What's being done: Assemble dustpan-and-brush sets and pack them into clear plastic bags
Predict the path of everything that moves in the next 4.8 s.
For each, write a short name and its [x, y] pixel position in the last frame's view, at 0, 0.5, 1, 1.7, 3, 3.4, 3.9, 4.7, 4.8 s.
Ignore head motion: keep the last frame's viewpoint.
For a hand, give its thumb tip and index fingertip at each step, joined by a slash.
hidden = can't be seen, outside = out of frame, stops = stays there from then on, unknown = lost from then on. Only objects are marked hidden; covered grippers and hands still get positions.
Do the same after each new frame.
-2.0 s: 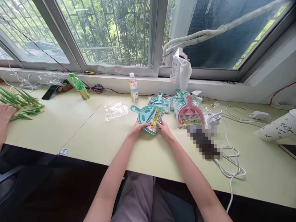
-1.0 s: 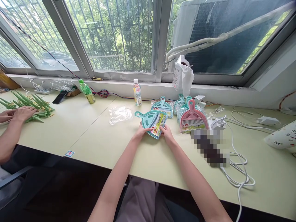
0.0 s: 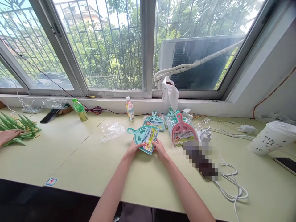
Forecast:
teal dustpan-and-brush set: [146, 138] [144, 138] [149, 136] [150, 136] [150, 136] [152, 136] [146, 139] [147, 136] [150, 134]
clear plastic bag: [112, 132] [112, 132] [112, 132] [122, 136] [130, 138] [129, 136] [128, 135] [136, 127] [139, 127]
left hand: [145, 144]/[141, 135] [145, 142]/[141, 135] [131, 135]/[125, 129] [130, 139]/[131, 135] [130, 135]/[126, 130] [123, 137]/[122, 131] [122, 132]/[122, 127] [135, 133]/[135, 127] [140, 138]/[140, 129]
right hand: [150, 141]/[150, 138] [149, 140]/[150, 138] [155, 138]/[154, 136] [154, 139]/[155, 138] [153, 139]/[154, 136] [156, 139]/[156, 135] [151, 141]/[152, 138] stops

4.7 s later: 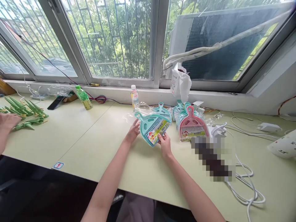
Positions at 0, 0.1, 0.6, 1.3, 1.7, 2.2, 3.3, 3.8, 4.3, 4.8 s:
teal dustpan-and-brush set: [154, 128] [157, 126] [158, 124] [159, 123] [163, 124] [158, 124] [159, 126] stops
clear plastic bag: [142, 117] [146, 118] [151, 119] [153, 117] [159, 119] [156, 123] [159, 126] stops
left hand: [141, 124]/[141, 118] [146, 129]/[146, 120] [153, 132]/[155, 131] [157, 131]/[148, 122] [159, 135]/[152, 121] [152, 134]/[146, 121] [151, 134]/[152, 128] [152, 135]/[152, 127] [153, 136]/[153, 127] [155, 136]/[154, 128]
right hand: [158, 133]/[158, 131] [160, 132]/[161, 131] [161, 131]/[162, 129] [163, 131]/[163, 130] [172, 128]/[173, 128] [167, 129]/[168, 128] [167, 130]/[169, 128] [162, 133]/[167, 127] stops

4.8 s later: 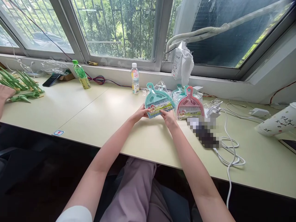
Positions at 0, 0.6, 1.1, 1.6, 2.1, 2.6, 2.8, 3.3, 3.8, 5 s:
teal dustpan-and-brush set: [159, 101] [160, 101] [159, 102] [166, 100] [167, 97] [162, 98] [161, 97] [160, 98] stops
clear plastic bag: [159, 99] [159, 99] [159, 99] [163, 99] [164, 97] [162, 97] [161, 97] [160, 98] stops
left hand: [152, 111]/[152, 105] [152, 111]/[152, 105] [153, 109]/[153, 104] [161, 112]/[161, 108] [157, 110]/[160, 109] [152, 103]/[153, 100] [153, 104]/[155, 103] [152, 105]/[152, 102] [154, 106]/[153, 101] [150, 105]/[152, 102]
right hand: [160, 110]/[165, 106] [161, 109]/[165, 107] [160, 110]/[164, 104] [165, 107]/[172, 107] [165, 106]/[172, 103] [161, 107]/[166, 102] [161, 107]/[166, 103] [159, 108]/[164, 105] [159, 109]/[163, 106] [159, 109]/[163, 107]

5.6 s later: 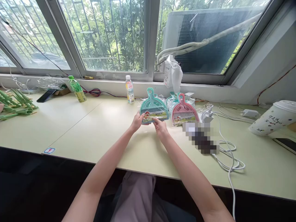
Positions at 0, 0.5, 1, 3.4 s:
teal dustpan-and-brush set: [154, 108] [140, 106] [141, 111] [149, 113]
clear plastic bag: [154, 109] [140, 107] [141, 111] [149, 114]
left hand: [146, 113]/[146, 111] [136, 111]/[136, 109] [134, 116]/[136, 115] [140, 116]/[138, 111]

